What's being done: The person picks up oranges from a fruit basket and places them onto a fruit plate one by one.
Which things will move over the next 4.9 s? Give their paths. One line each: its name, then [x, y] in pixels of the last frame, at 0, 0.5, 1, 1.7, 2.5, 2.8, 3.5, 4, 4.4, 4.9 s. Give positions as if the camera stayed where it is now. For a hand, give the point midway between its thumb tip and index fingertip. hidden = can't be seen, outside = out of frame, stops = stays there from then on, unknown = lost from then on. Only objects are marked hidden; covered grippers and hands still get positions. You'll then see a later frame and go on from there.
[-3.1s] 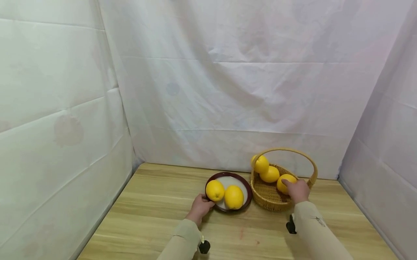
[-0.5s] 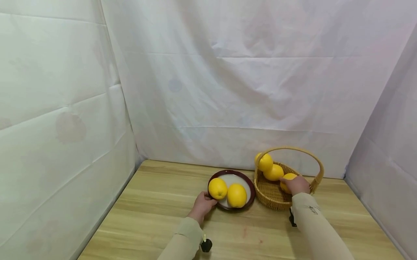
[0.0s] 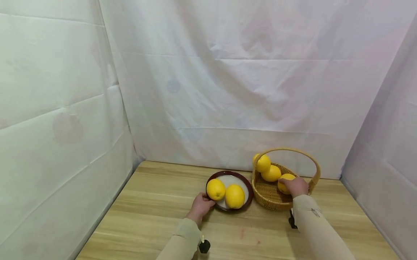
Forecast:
yellow-orange citrus fruit: [287, 183] [288, 184] [288, 182] [289, 181] [287, 180] [287, 180] [286, 181] [284, 183] [283, 183] [278, 184]
right hand: [290, 182] [289, 183] [290, 182] [290, 181] [288, 180] [289, 179] [288, 180] [286, 182] [284, 183] [279, 184]

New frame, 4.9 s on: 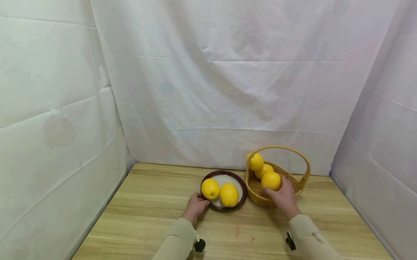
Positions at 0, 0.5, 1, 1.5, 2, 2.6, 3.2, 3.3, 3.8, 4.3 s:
yellow-orange citrus fruit: [271, 182] [266, 183] [262, 183] [258, 183] [254, 183] [249, 187] [245, 191] [245, 191] [245, 192] [242, 196]
right hand: [272, 182] [267, 182] [262, 183] [258, 183] [254, 183] [248, 187] [244, 191] [244, 191] [244, 192] [242, 196]

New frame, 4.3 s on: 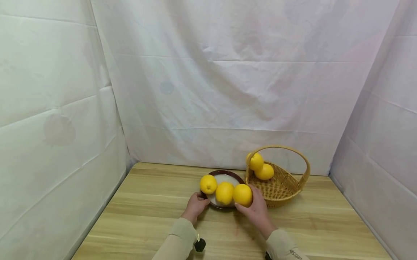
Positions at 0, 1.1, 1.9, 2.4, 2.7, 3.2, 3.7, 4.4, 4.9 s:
yellow-orange citrus fruit: [242, 195] [237, 195] [231, 194] [225, 196] stops
yellow-orange citrus fruit: [225, 193] [219, 192] [214, 189] [210, 188] stops
yellow-orange citrus fruit: [208, 184] [209, 178] [214, 172] stops
right hand: [242, 196] [236, 195] [231, 194] [225, 196] [224, 197] [224, 196] [226, 195] [230, 192] [235, 189]

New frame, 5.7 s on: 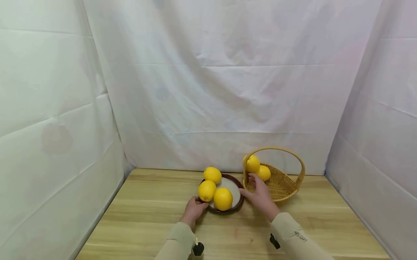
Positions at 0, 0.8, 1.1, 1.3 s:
right hand: [245, 182] [251, 172] [251, 169] [251, 167]

